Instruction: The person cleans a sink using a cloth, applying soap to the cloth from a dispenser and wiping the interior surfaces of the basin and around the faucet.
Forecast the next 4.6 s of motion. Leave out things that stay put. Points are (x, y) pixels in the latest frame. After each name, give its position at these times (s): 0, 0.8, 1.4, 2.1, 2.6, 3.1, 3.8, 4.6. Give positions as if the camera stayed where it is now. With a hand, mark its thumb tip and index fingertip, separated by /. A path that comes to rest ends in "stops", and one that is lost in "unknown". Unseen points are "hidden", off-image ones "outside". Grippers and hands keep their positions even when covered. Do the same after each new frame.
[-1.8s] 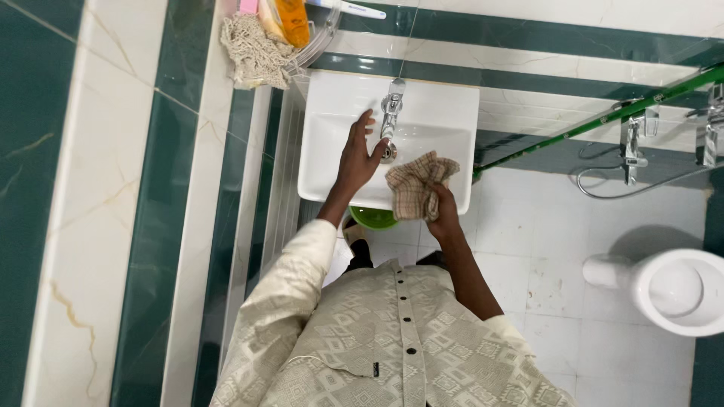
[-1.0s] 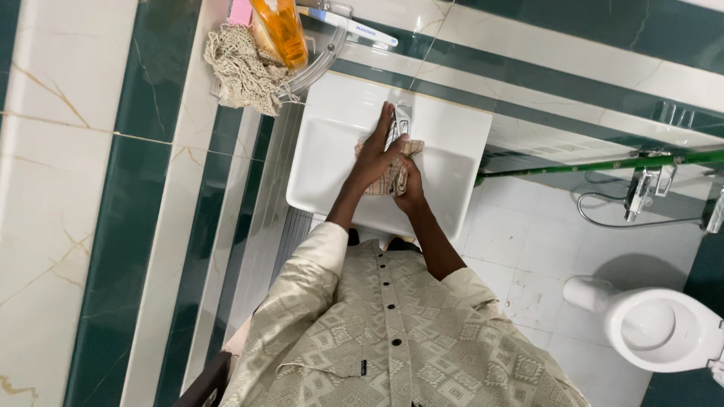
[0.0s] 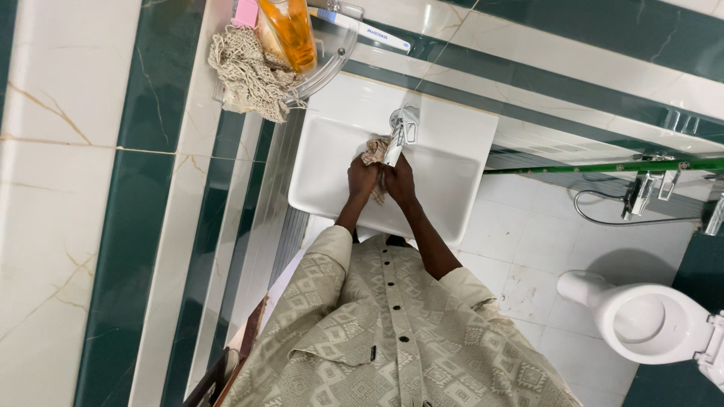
brown plaid cloth: (377, 161) (374, 170) (386, 192) (379, 162) (380, 188) (372, 170) (368, 161) (367, 167)
left hand: (376, 161)/(375, 163) (361, 152)/(365, 150) (382, 153)/(383, 149) (369, 156)/(378, 148) (364, 161)/(381, 158) (356, 153)/(371, 148) (369, 162)/(374, 158) (357, 155)/(355, 149)
right hand: (385, 163)/(385, 152) (374, 167)/(376, 161) (397, 158)/(382, 155) (373, 171)/(379, 157) (371, 157)/(374, 163) (377, 168)/(381, 153) (372, 161)/(384, 157) (366, 162)/(367, 158)

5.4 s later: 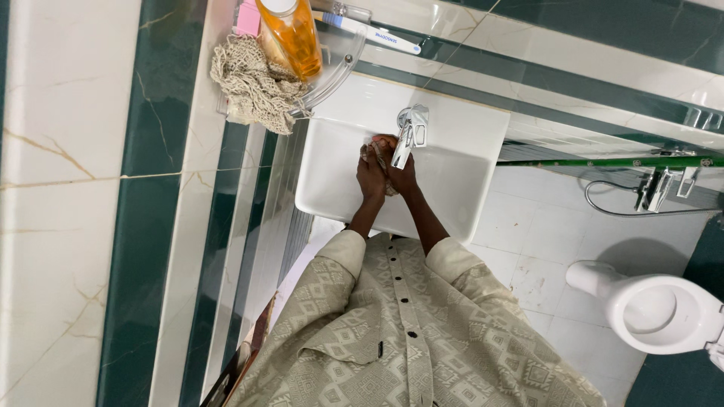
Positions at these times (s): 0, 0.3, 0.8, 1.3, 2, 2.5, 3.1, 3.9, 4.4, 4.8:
brown plaid cloth: (380, 162) (384, 168) (384, 171) (381, 160) (396, 184) (380, 157) (383, 158) (419, 181) (408, 175) (407, 180)
chrome faucet lever: (420, 130) (420, 130) (420, 130) (420, 130) (421, 123) hidden hidden hidden (405, 141) (405, 141)
left hand: (370, 147)/(369, 147) (370, 148)/(374, 148) (379, 155)/(383, 149) (366, 139)/(377, 140) (430, 147)/(416, 107) (459, 119)/(437, 102) (459, 118)/(439, 108) (413, 143)/(442, 100) (412, 172)/(409, 167) (406, 164)/(402, 163)
right hand: (381, 142)/(377, 139) (390, 138)/(388, 146) (389, 155)/(391, 146) (377, 144)/(384, 140) (400, 143)/(389, 135) (385, 144)/(381, 137) (383, 151)/(380, 144) (427, 168)/(423, 155) (416, 151)/(411, 164) (419, 152)/(412, 149)

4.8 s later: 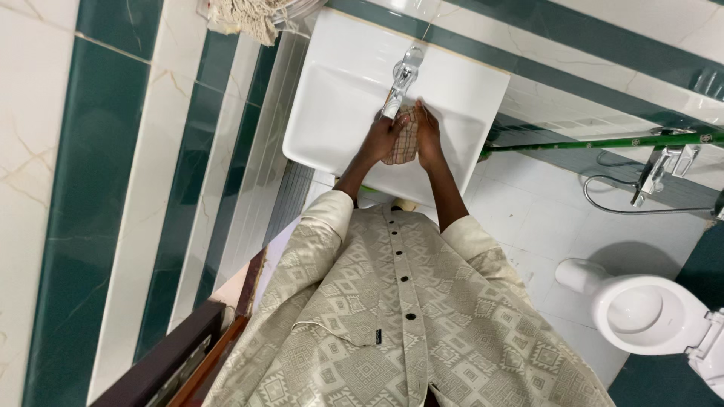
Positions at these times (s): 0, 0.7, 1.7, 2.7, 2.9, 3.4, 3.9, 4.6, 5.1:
brown plaid cloth: (404, 136) (382, 131) (415, 120) (374, 127) (372, 128) (369, 115) (359, 110) (365, 130) (380, 165)
orange soap pump bottle: outside outside outside outside outside outside outside (387, 116) (386, 145)
left hand: (405, 118)/(401, 118) (374, 94)/(379, 108) (394, 116)/(401, 109) (337, 129)/(369, 117) (331, 121)/(366, 113) (335, 105)/(362, 93) (317, 97)/(355, 74) (336, 113)/(384, 105) (393, 156)/(392, 123)
right hand: (420, 106)/(413, 104) (394, 115)/(392, 100) (418, 130)/(425, 95) (401, 100)/(407, 95) (404, 102)/(405, 84) outside outside (382, 126)/(384, 68) (370, 151)/(374, 103)

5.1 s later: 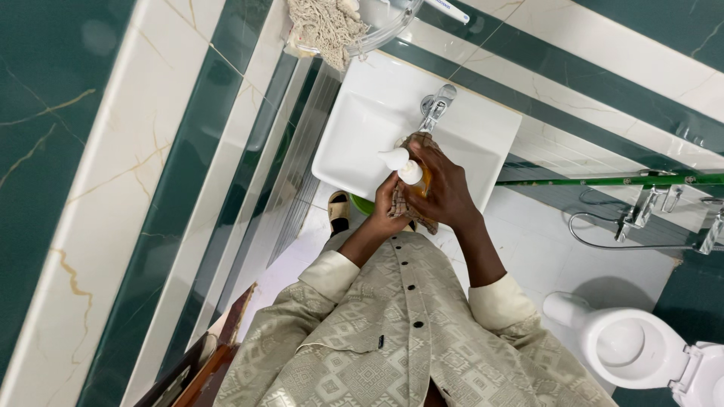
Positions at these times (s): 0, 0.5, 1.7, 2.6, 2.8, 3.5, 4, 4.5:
brown plaid cloth: (404, 199) (387, 163) (388, 162) (386, 160) (386, 160) (386, 157) (390, 148) (390, 149)
orange soap pump bottle: (419, 181) (445, 207) (433, 208) (430, 206) (430, 208) (437, 168) outside outside
left hand: (418, 191)/(416, 161) (348, 149)/(392, 139) (354, 152)/(397, 144) (353, 148)/(393, 141) (353, 148)/(394, 141) (344, 143)/(387, 134) (345, 131)/(391, 119) (347, 130)/(392, 119)
right hand: (400, 185)/(412, 142) (427, 191)/(423, 148) (413, 189)/(408, 152) (408, 187)/(408, 149) (407, 188)/(405, 153) (436, 151)/(469, 86) outside outside

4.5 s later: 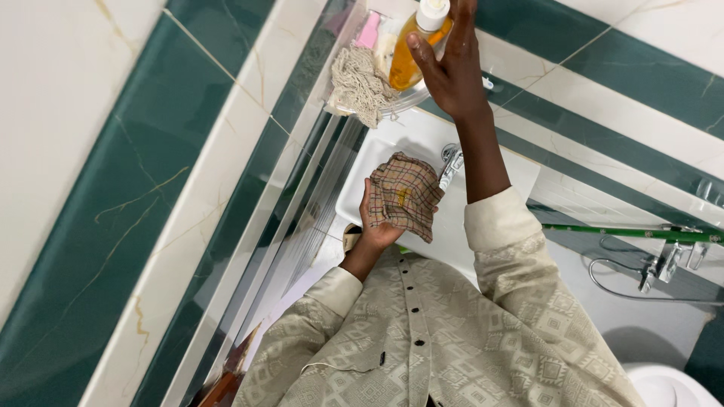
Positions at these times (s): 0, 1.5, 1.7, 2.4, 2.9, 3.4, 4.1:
brown plaid cloth: (404, 196) (420, 200) (421, 200) (420, 204) (416, 200) (421, 209) (426, 209)
orange soap pump bottle: (414, 51) (383, 87) stops
left hand: (365, 177)/(406, 169) (397, 178)/(423, 175) (398, 177)/(423, 175) (403, 185)/(425, 183) (406, 192)/(418, 187) (415, 202)/(423, 193) (424, 204)/(422, 210)
right hand: (415, 31)/outside (440, 174)/(434, 150) (439, 172)/(436, 148) (457, 172)/(479, 158) (424, 205)/(427, 196) (426, 205)/(430, 204) (435, 194)/(431, 198)

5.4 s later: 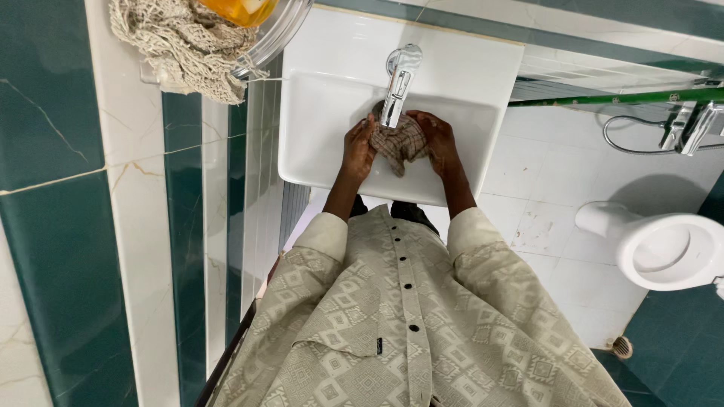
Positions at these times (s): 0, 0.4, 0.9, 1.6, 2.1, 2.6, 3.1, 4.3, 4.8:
brown plaid cloth: (398, 141) (399, 144) (399, 139) (403, 144) (404, 152) (407, 151) (412, 137) (397, 131) (427, 158)
left hand: (370, 118)/(379, 118) (382, 122)/(392, 129) (388, 124)/(395, 130) (388, 131)/(394, 132) (393, 134)/(402, 142) (395, 131)/(402, 138) (389, 122)/(385, 114) (378, 128)/(399, 120) (332, 138)/(323, 124)
right hand: (423, 118)/(413, 115) (401, 116)/(398, 133) (402, 114)/(402, 116) (417, 126)/(418, 120) (418, 114)/(420, 138) (416, 104)/(417, 125) (440, 116)/(427, 124) (387, 133)/(402, 110) (415, 170)/(408, 148)

